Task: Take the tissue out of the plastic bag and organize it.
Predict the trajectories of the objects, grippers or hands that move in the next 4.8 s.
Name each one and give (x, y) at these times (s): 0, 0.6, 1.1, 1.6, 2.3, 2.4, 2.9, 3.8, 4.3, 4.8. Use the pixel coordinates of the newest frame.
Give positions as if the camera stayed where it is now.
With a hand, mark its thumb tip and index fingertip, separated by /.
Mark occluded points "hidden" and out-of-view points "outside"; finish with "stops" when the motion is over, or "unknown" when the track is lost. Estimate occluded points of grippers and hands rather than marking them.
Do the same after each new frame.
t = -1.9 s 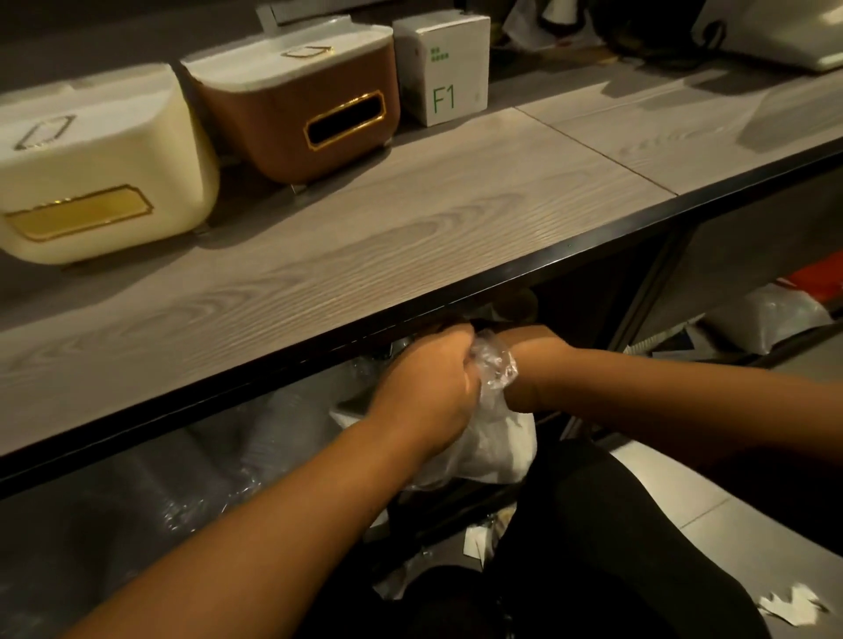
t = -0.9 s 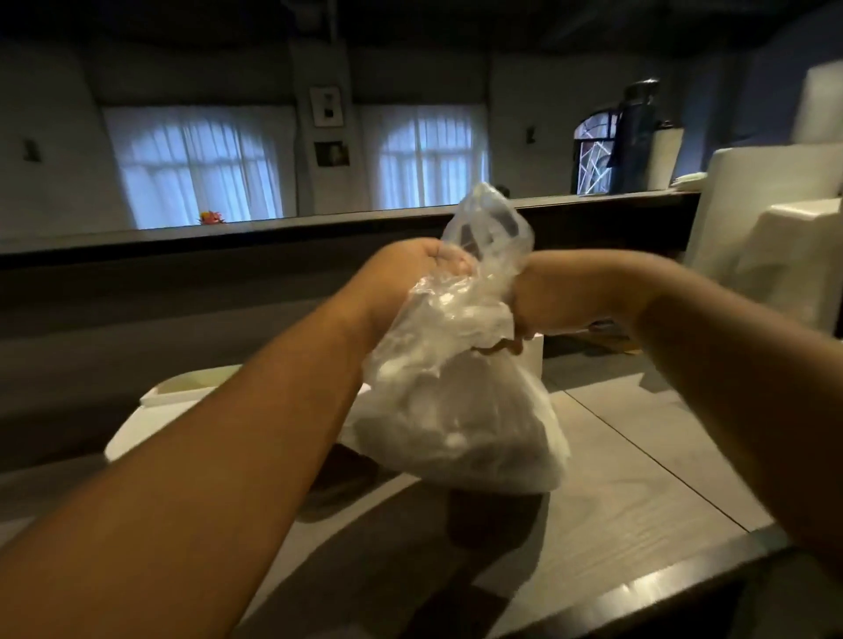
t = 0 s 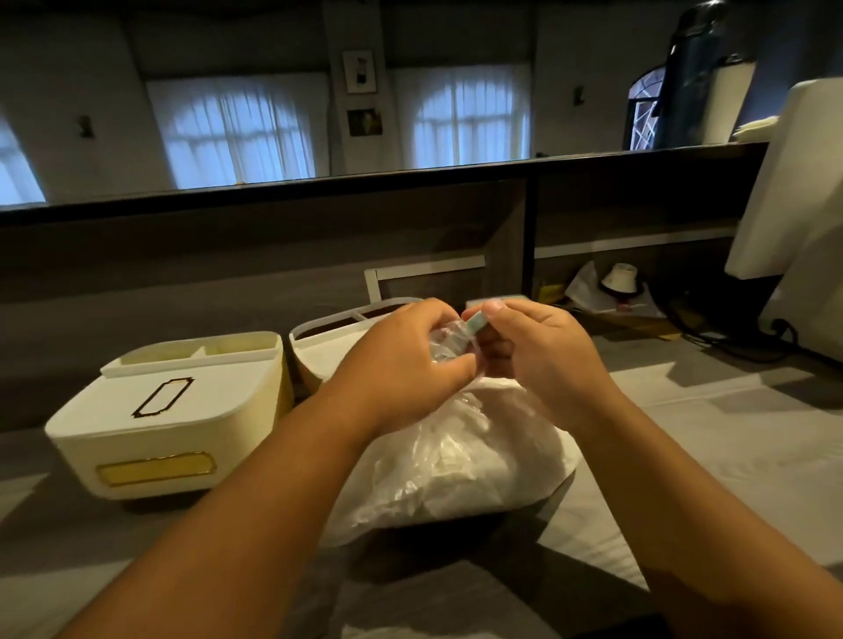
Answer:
clear plastic bag of tissues: (448, 455) (453, 422) (390, 459) (401, 457) (514, 416) (94, 432) stops
light blue bag clip: (468, 327) (468, 319) (403, 337) (377, 354) (372, 389) (299, 537) (186, 558) (3, 592) stops
yellow storage box: (178, 441) (178, 441) (178, 441) (178, 441) (178, 441) (178, 441) (193, 435) (169, 487) (117, 500) (117, 500)
white lid with gold emblem: (169, 389) (169, 389) (169, 389) (169, 389) (169, 389) (169, 389) (171, 387) (157, 427) (149, 414) outside
left hand: (480, 352)/(473, 319) (467, 332)/(461, 313) (420, 341)/(417, 333) (388, 366)/(381, 361) (348, 446)/(363, 396) (348, 453)/(359, 404) (135, 608)/(151, 587) (85, 522)/(85, 421) (97, 466)/(67, 403) outside
right hand: (491, 300)/(465, 314) (491, 306)/(476, 303) (412, 394)/(405, 376) (424, 360)/(418, 359) (535, 328)/(557, 279) (472, 336)/(479, 272) (225, 440)/(211, 394) (130, 393)/(158, 394) (174, 358)/(181, 369) (62, 340)/(82, 354)

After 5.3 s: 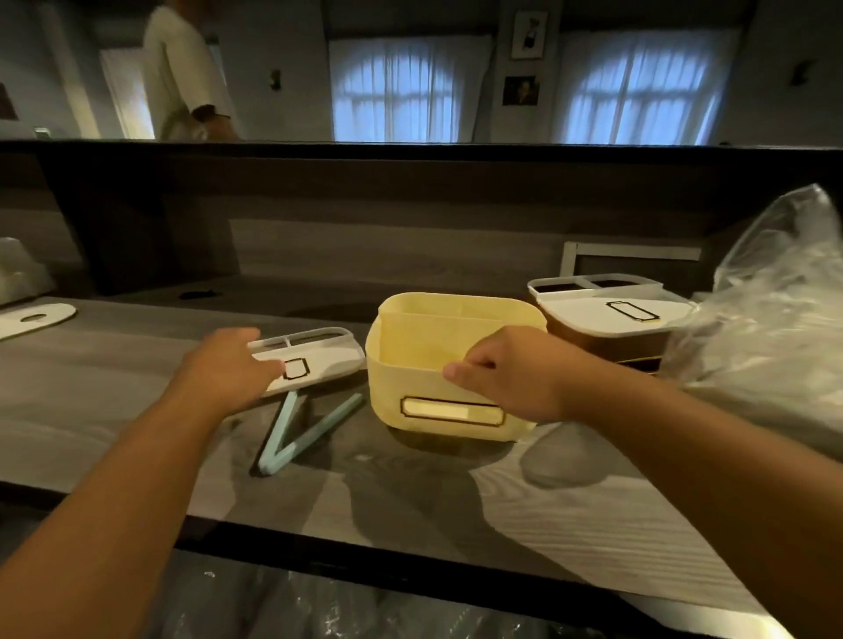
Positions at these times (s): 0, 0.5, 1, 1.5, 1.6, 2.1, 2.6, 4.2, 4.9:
clear plastic bag of tissues: (774, 323) outside outside outside outside outside (828, 413) (808, 411) (820, 410)
yellow storage box: (450, 369) (480, 370) stops
white lid with gold emblem: (303, 362) (277, 357) stops
left hand: (285, 364)/(268, 341) (719, 317)/(718, 254) (760, 307)/(772, 304) outside outside outside/(826, 378) (834, 411)/(775, 358) (778, 406)/(778, 371) outside/(838, 373)
right hand: (442, 368)/(465, 404) (778, 307)/(777, 251) (838, 381)/outside outside outside outside outside outside outside

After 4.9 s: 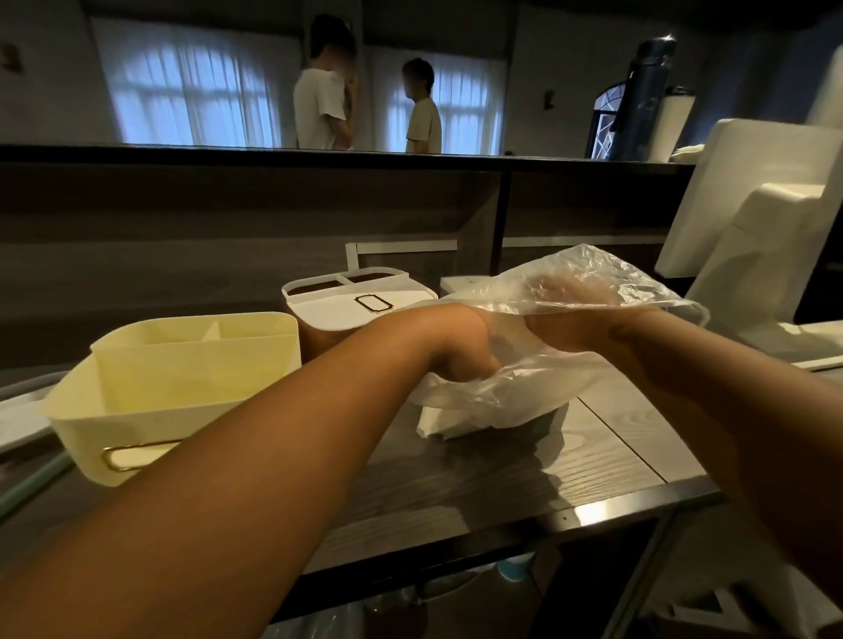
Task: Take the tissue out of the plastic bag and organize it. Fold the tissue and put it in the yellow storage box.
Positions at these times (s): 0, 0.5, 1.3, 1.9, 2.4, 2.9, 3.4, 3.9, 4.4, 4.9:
clear plastic bag of tissues: (533, 356) (514, 330) stops
stack of white tissues: (514, 336) (452, 249) (180, 291) (172, 287) (181, 276) (146, 280) (143, 283) (127, 285) (135, 280) (147, 278)
left hand: (494, 363)/(494, 330) (432, 282)/(411, 215) (134, 268)/(140, 264) (98, 288)/(125, 290) (86, 284)/(112, 285) (98, 286)/(138, 274) (97, 279)/(143, 274) (109, 290)/(113, 279) (113, 292)/(122, 286) (117, 297)/(122, 275)
right hand: (529, 336)/(535, 325) (448, 237)/(453, 234) (202, 266)/(200, 273) (223, 260)/(228, 270) (240, 242)/(251, 243) (160, 268)/(172, 264) (155, 262)/(171, 258) (157, 250)/(174, 266) (172, 291)/(177, 263) (191, 249)/(172, 223)

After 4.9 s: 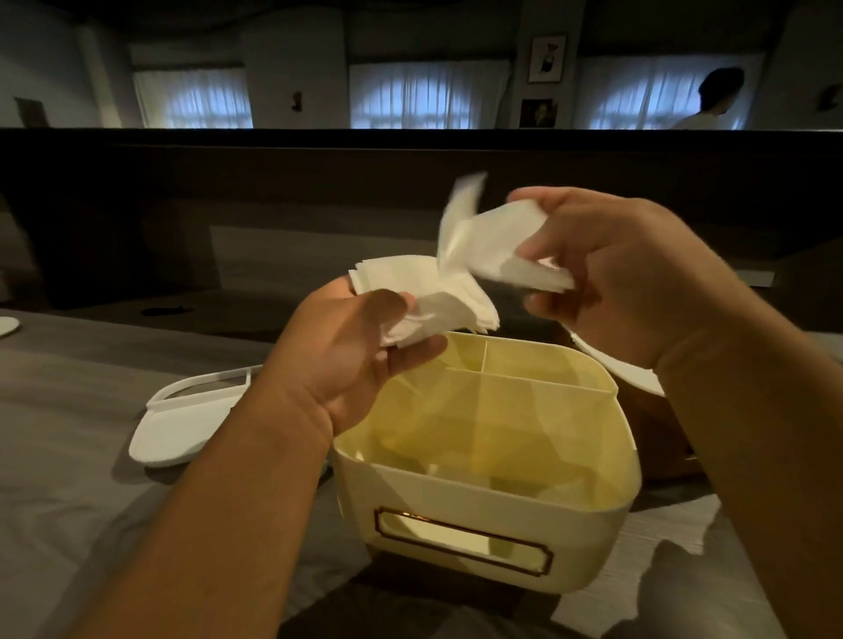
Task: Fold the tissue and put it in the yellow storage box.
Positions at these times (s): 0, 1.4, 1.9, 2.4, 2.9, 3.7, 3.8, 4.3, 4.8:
stack of white tissues: (448, 279) (460, 316) (468, 312) (583, 305) (602, 576) (582, 547) (577, 560) (577, 547) (522, 572)
left hand: (410, 297)/(414, 272) (421, 269)/(450, 277) (436, 309)/(445, 244) (582, 290)/(583, 186) outside/(657, 601) outside/(636, 597) outside/(634, 604) outside/(604, 586) outside/(559, 620)
right hand: (518, 246)/(498, 208) (475, 279)/(479, 248) (475, 292)/(461, 236) (639, 276)/(653, 226) outside/(696, 590) outside/(682, 527) outside/(674, 544) outside/(714, 545) (591, 637)/(598, 529)

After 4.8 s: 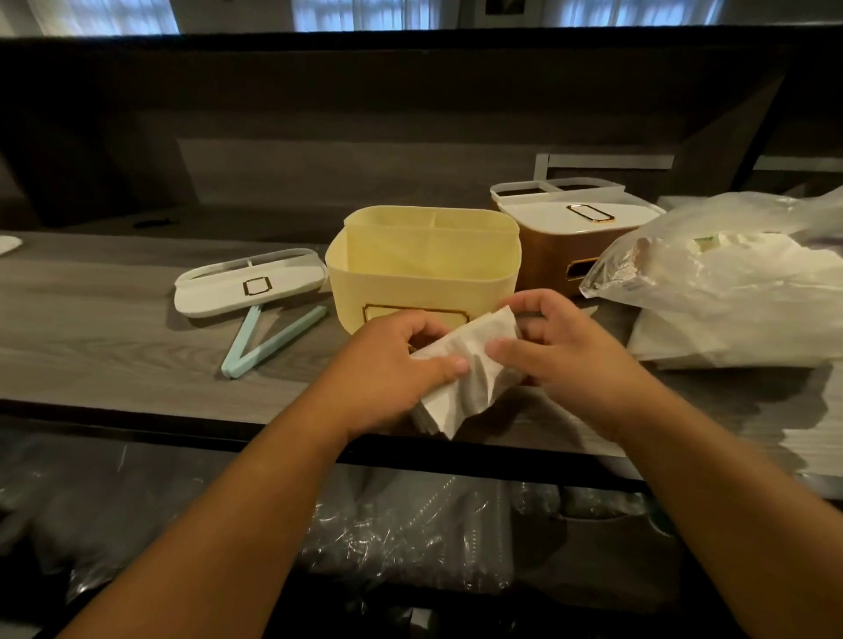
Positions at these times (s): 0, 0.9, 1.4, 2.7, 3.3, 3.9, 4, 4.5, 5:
clear plastic bag of tissues: (738, 277) (738, 277) (738, 277) hidden (717, 299) outside (832, 299) (808, 308) (816, 306)
yellow storage box: (425, 267) (425, 267) (425, 267) (420, 289) (415, 270) stops
stack of white tissues: (465, 369) (407, 192) (386, 238) (402, 322) stops
left hand: (470, 358)/(467, 339) (418, 195)/(416, 200) (382, 223)/(375, 225) (354, 252)/(356, 231) (648, 168)/(685, 133) (762, 318)/(798, 204) (757, 330)/(794, 205) (749, 277)/(746, 230) (761, 307)/(737, 268)
right hand: (483, 345)/(495, 305) (423, 178)/(436, 187) (402, 239)/(407, 242) (380, 307)/(387, 304) (703, 211)/(669, 185) (818, 283)/(817, 232) (788, 277)/(790, 237) (785, 285)/(778, 268) (794, 297)/(795, 262)

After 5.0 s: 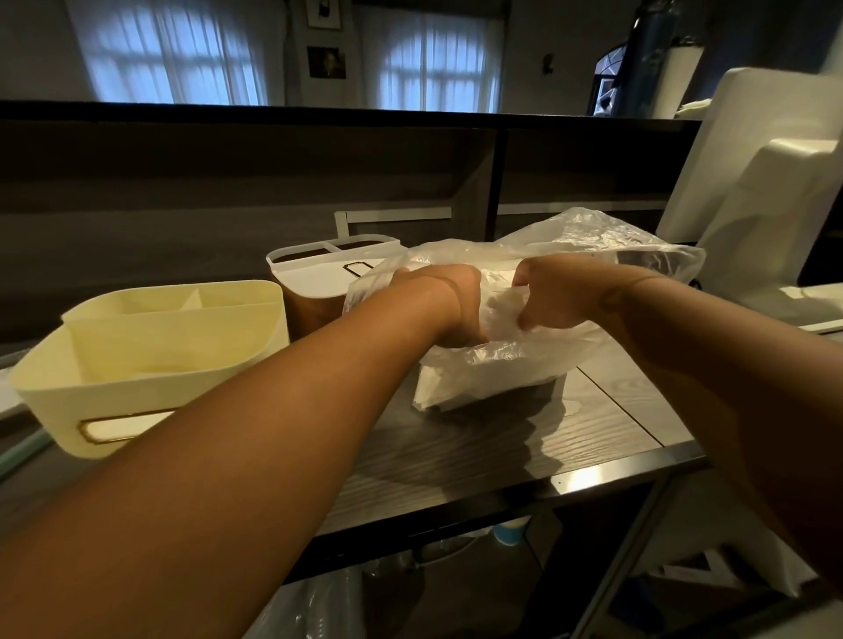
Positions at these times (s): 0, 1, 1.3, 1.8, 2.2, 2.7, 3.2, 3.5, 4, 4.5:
clear plastic bag of tissues: (514, 336) (507, 333) (510, 331) (501, 331) (456, 371) stops
stack of white tissues: hidden hidden hidden (465, 281) (507, 239) (412, 268) (303, 443) (295, 427) (280, 471) (298, 473)
left hand: (492, 338)/(476, 305) (479, 333)/(460, 309) (477, 331)/(456, 286) (473, 326)/(445, 292) (511, 262)/(457, 234) (401, 269)/(404, 273) (289, 456)/(285, 437) (258, 409)/(250, 445) (234, 437)/(230, 470) (268, 499)/(262, 493)
right hand: (517, 324)/(517, 294) (476, 313)/(477, 313) (474, 288)/(481, 282) (476, 278)/(482, 278) (531, 208)/(530, 189) (451, 235)/(450, 232) (341, 410)/(347, 400) (315, 389)/(309, 381) (290, 446)/(294, 428) (299, 467)/(314, 439)

